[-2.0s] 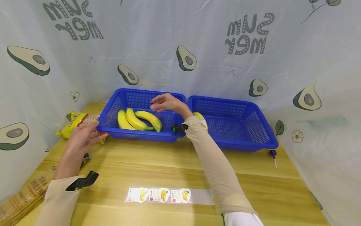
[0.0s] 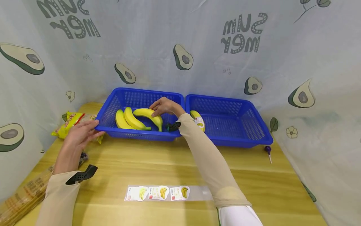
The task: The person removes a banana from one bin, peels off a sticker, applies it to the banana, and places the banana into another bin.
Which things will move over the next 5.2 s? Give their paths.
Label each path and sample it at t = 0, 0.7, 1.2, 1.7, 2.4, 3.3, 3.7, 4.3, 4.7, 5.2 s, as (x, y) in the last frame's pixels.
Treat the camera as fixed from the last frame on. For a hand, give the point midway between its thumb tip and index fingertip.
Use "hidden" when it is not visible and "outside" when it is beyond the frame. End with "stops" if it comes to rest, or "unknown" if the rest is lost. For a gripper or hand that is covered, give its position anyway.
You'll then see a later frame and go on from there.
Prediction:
yellow banana: (151, 115) (157, 104) (163, 109) (170, 125) (181, 146) (186, 160) stops
left hand: (105, 121) (106, 120) (106, 120) (106, 120) (106, 121) (126, 141) (158, 170) (174, 193) (175, 195) (176, 200)
right hand: (156, 112) (164, 99) (171, 104) (178, 119) (188, 141) (193, 156) stops

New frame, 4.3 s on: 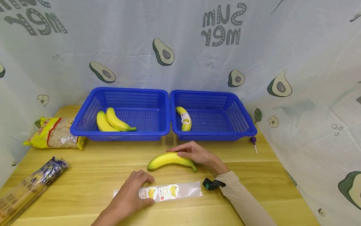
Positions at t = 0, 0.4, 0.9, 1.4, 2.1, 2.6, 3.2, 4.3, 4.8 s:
sticker backing strip: (158, 193) (158, 195) (159, 196) (164, 193) (167, 181) (168, 180) (169, 178) (171, 186) (172, 188)
white banana label sticker: (169, 192) (169, 193) (170, 194) (175, 186) (180, 176) (180, 173) (182, 175) (187, 175) (186, 171)
left hand: (160, 194) (161, 196) (162, 202) (171, 195) (178, 181) (179, 179) (179, 177) (179, 185) (178, 187)
right hand: (179, 154) (179, 154) (179, 154) (182, 153) (182, 175) (181, 174) (184, 175) (189, 168) (185, 167)

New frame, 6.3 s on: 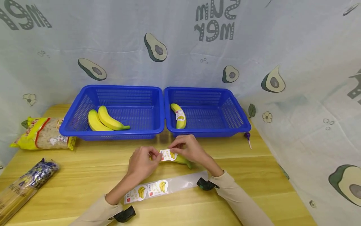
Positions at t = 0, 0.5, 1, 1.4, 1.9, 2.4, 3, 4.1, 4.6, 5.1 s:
yellow banana: (170, 156) (169, 156) (167, 155) (167, 157) (173, 161) (187, 154) (192, 127) (193, 107) (193, 102) (189, 104)
white banana label sticker: (169, 155) (168, 155) (168, 155) (168, 156) (173, 159) (188, 153) (194, 127) (194, 107) (193, 102) (189, 103)
left hand: (166, 159) (165, 158) (167, 157) (163, 159) (167, 158) (169, 152) (179, 145) (177, 133) stops
right hand: (176, 151) (175, 151) (175, 156) (177, 158) (174, 153) (188, 146) (199, 119) (200, 100) (200, 96) (196, 97)

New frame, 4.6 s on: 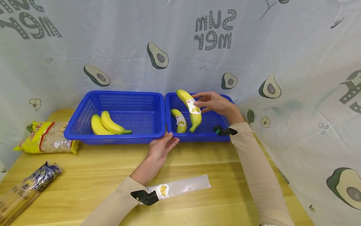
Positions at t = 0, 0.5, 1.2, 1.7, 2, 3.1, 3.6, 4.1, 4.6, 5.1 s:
yellow banana: (193, 107) (189, 108) (187, 111) (188, 115) (188, 117) (184, 118) stops
white banana label sticker: (193, 107) (189, 108) (188, 111) (190, 116) (189, 118) stops
left hand: (177, 135) (177, 134) (178, 134) (177, 134) (177, 134) (179, 140) (164, 148) (138, 148) (111, 142) (92, 138)
right hand: (200, 101) (196, 102) (195, 107) (196, 111) (197, 114) (200, 115) (198, 106) (196, 105) (183, 102) (171, 97)

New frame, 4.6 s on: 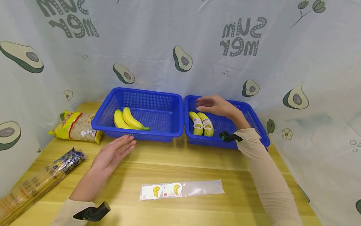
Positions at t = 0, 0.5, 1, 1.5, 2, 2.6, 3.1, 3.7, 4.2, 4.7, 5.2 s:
yellow banana: (131, 121) (131, 121) (131, 121) (131, 121) (131, 121) (131, 121) (131, 121) (131, 121) (131, 121) (132, 119) (139, 116)
left hand: (133, 137) (116, 132) (105, 128) (98, 121) unknown
right hand: (204, 106) (192, 99) (182, 100) (170, 99) (162, 97) (150, 105) (146, 115) (139, 118) (139, 122) (141, 118) (148, 112)

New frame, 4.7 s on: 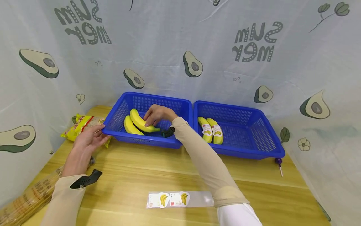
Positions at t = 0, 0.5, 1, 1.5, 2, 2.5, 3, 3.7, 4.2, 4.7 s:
yellow banana: (140, 124) (148, 121) (160, 122) (170, 130) (178, 138) (180, 146) (182, 159) (185, 175) stops
left hand: (110, 123) (110, 124) (109, 126) (109, 126) (111, 126) (130, 145) (165, 179) (175, 200) (175, 203) (176, 205)
right hand: (150, 123) (157, 117) (174, 118) (187, 127) (197, 136) (199, 144) (202, 156) (204, 172) stops

